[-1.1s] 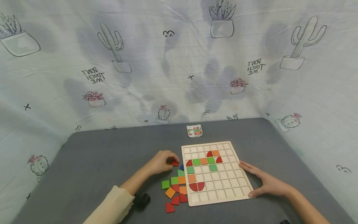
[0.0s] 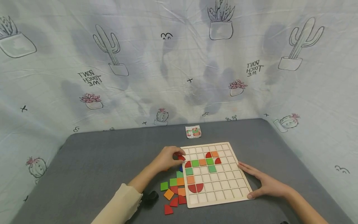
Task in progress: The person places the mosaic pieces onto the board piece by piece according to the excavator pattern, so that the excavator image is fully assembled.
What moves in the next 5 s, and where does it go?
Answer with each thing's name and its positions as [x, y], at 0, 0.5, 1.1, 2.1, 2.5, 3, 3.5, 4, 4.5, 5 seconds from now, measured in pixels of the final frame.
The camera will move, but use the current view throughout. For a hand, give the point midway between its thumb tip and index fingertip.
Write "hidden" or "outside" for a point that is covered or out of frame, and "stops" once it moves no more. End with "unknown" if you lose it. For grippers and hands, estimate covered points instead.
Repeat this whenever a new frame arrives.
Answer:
red quarter-circle tile: [181, 158] [205, 154] [222, 154] stops
left hand: [183, 160] [208, 158] [225, 155] [227, 158] [214, 163] [181, 165] [168, 188] [166, 193] [163, 192] [164, 191]

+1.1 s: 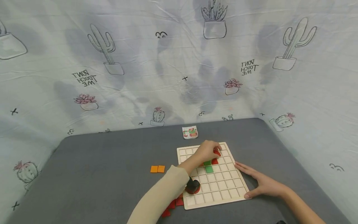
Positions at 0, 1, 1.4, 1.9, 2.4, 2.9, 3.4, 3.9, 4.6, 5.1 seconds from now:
lime green square tile: [160, 187] [160, 187] [160, 187] [160, 187] [160, 187] [160, 188] [158, 188] [157, 186] [171, 178] [199, 170]
left hand: [220, 155] [221, 157] [209, 163] [176, 164] [162, 187] [160, 193] [158, 192] [158, 190] [172, 181] [201, 172]

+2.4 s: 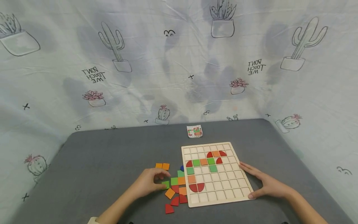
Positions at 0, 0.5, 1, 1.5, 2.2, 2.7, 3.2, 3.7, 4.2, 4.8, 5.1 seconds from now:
lime green square tile: [166, 185] [164, 185] [162, 184] [162, 183] [176, 175] [204, 168] [222, 159] [225, 158] stops
left hand: [167, 184] [165, 189] [163, 188] [163, 186] [177, 178] [206, 170] [224, 161] [228, 160] [229, 160] [215, 158] [197, 164]

